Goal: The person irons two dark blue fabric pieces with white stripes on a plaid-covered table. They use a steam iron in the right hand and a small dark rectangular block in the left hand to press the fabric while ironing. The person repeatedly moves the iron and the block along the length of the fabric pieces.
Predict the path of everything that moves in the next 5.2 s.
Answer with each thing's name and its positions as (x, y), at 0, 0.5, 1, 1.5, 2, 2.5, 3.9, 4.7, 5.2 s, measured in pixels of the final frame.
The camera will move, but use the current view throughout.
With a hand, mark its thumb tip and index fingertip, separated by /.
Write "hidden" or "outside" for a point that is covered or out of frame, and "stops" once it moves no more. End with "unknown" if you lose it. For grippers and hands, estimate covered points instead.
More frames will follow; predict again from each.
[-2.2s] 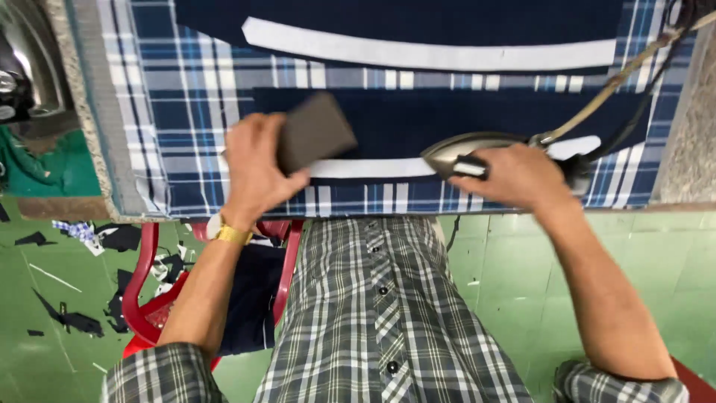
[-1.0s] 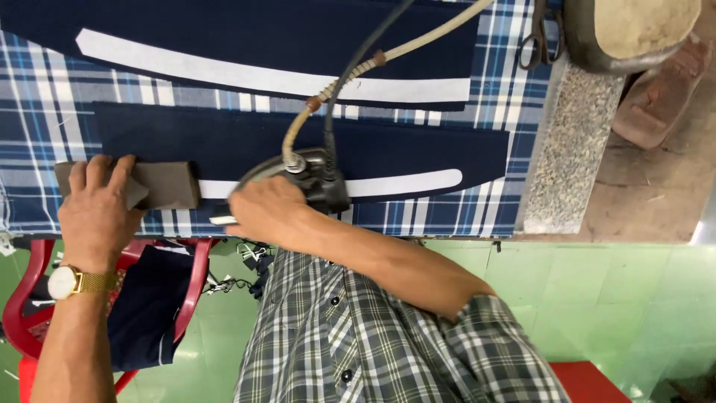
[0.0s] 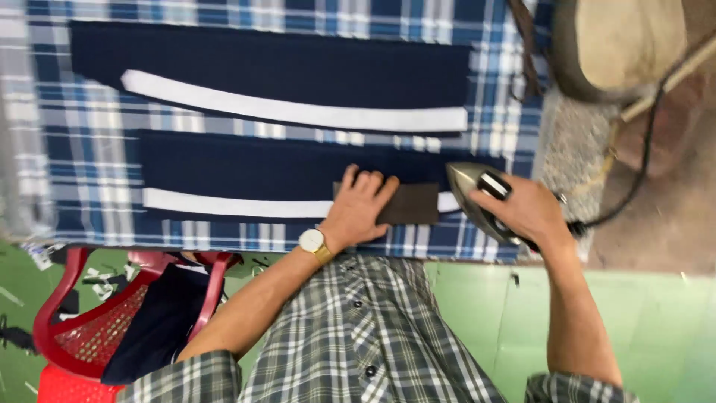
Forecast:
steam iron with beige hose: (498, 204) (406, 177) (155, 87) (129, 71) (291, 115) (472, 148) (147, 137) (424, 185) (476, 196)
dark rectangular pressing block: (386, 203) (140, 178) (95, 173) (95, 172) (120, 142) (225, 97) (52, 159) (128, 142) (338, 116)
left hand: (384, 227)/(396, 179) (164, 193)/(109, 172) (126, 179)/(70, 176) (120, 178)/(73, 177) (149, 164)/(89, 130) (229, 129)/(228, 73) (74, 177)/(30, 160) (146, 168)/(110, 132) (337, 145)/(349, 94)
right hand: (467, 193)/(495, 201) (377, 169)/(411, 167) (89, 98)/(127, 82) (58, 78)/(108, 70) (223, 107)/(267, 106) (450, 115)/(474, 139) (76, 159)/(119, 144) (403, 160)/(418, 166) (470, 160)/(485, 190)

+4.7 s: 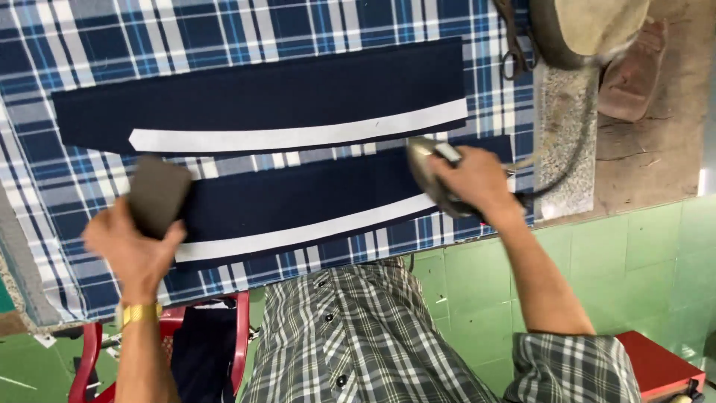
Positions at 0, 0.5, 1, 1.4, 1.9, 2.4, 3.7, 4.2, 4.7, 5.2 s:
steam iron with beige hose: (453, 179) (497, 177) (418, 163) (213, 140) (121, 129) (124, 132) (425, 130) (463, 118) (457, 119) (331, 123)
dark rectangular pressing block: (154, 204) (351, 130) (163, 142) (63, 201) (58, 202) (61, 201) (163, 145) (298, 132) (288, 130) (126, 147)
left hand: (180, 225)/(133, 198) (356, 158)/(358, 107) (186, 172)/(134, 134) (103, 211)/(29, 207) (96, 208)/(26, 207) (97, 211)/(32, 208) (173, 175)/(150, 120) (303, 162)/(301, 107) (294, 159)/(289, 104) (142, 173)/(120, 124)
right hand: (431, 160)/(441, 161) (486, 145)/(504, 169) (393, 144)/(419, 149) (144, 159)/(190, 142) (46, 160)/(92, 130) (48, 165)/(89, 121) (383, 100)/(408, 114) (425, 93)/(452, 104) (423, 103)/(450, 111) (276, 153)/(283, 141)

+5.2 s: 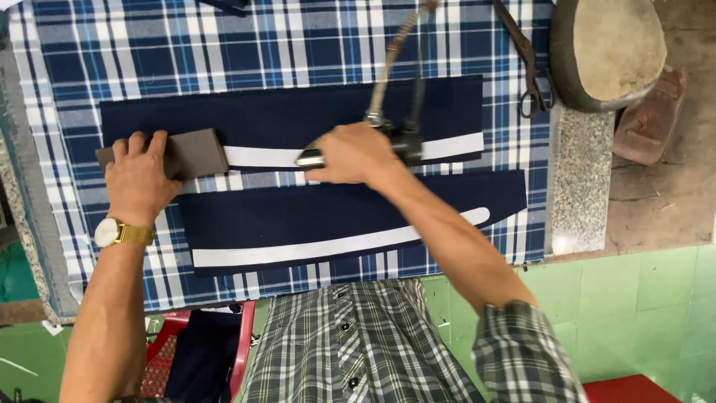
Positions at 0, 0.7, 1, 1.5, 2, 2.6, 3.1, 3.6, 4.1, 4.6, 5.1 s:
steam iron with beige hose: (360, 151) (437, 149) (490, 148) (398, 157) (219, 139) (203, 144) (355, 161) (485, 160) (490, 156) (479, 159) (270, 162)
dark rectangular pressing block: (164, 157) (166, 159) (165, 157) (165, 159) (105, 194) (99, 206) (188, 157) (228, 163) (358, 148) (204, 154) (72, 212)
left hand: (176, 181)/(163, 135) (180, 185)/(165, 134) (181, 184)/(164, 133) (175, 183)/(163, 134) (132, 211)/(72, 197) (126, 220)/(72, 206) (193, 185)/(178, 136) (235, 188)/(224, 140) (361, 173)/(367, 126) (214, 182)/(194, 133) (103, 219)/(50, 222)
right hand: (306, 175)/(313, 164) (385, 162)/(409, 163) (452, 147)/(468, 147) (345, 179)/(371, 156) (158, 162)/(181, 142) (136, 171)/(179, 160) (298, 168)/(317, 165) (454, 141)/(475, 153) (457, 142)/(481, 151) (452, 144)/(479, 149) (206, 178)/(245, 160)

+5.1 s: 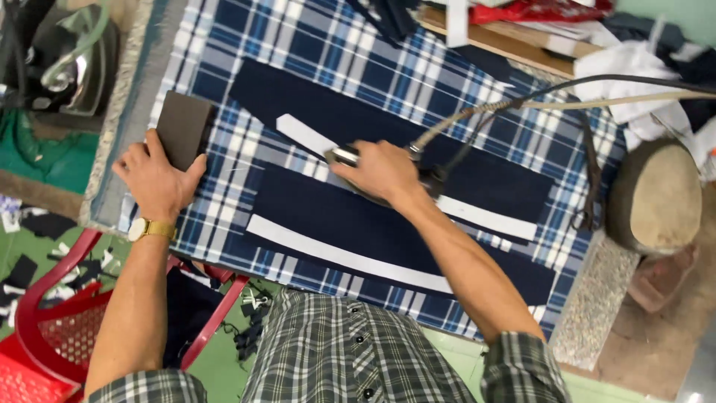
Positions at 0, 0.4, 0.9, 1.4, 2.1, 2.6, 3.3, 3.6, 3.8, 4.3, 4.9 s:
steam iron with beige hose: (383, 175) (303, 130) (303, 131) (305, 130) (303, 131) (316, 142) (422, 186) (420, 184) (415, 181) (542, 232) (557, 237)
dark rectangular pressing block: (180, 137) (173, 136) (175, 137) (176, 135) (175, 136) (177, 136) (304, 138) (299, 135) (298, 132) (322, 147) (428, 189)
left hand: (204, 155)/(155, 136) (195, 152)/(151, 138) (197, 153)/(151, 139) (199, 152)/(152, 138) (198, 153)/(152, 138) (198, 155)/(152, 138) (295, 157)/(315, 117) (291, 157)/(314, 117) (294, 155)/(314, 113) (315, 172)/(330, 126) (417, 211)/(446, 174)
right hand: (328, 164)/(357, 163) (243, 129)/(280, 121) (240, 131)/(279, 107) (241, 131)/(279, 104) (237, 130)/(281, 119) (260, 132)/(295, 137) (379, 183)/(400, 184) (368, 176)/(391, 175) (370, 177)/(386, 176) (505, 226)/(516, 232) (521, 233)/(537, 237)

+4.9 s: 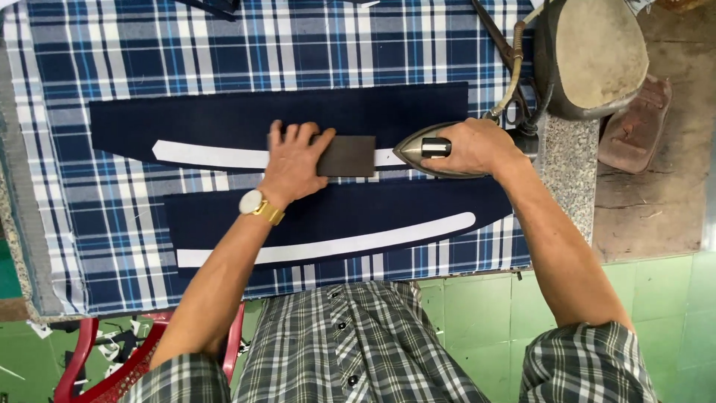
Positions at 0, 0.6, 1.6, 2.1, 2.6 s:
steam iron with beige hose: (461, 150) (340, 153) (480, 155) stops
dark rectangular pressing block: (322, 156) (191, 160) (189, 159) (353, 156) (357, 155)
left hand: (323, 182)/(332, 133) (199, 182)/(194, 138) (200, 185)/(193, 134) (360, 181)/(363, 135) (359, 167)/(363, 130)
right hand: (421, 163)/(445, 158) (285, 186)/(313, 166) (438, 165)/(462, 161) stops

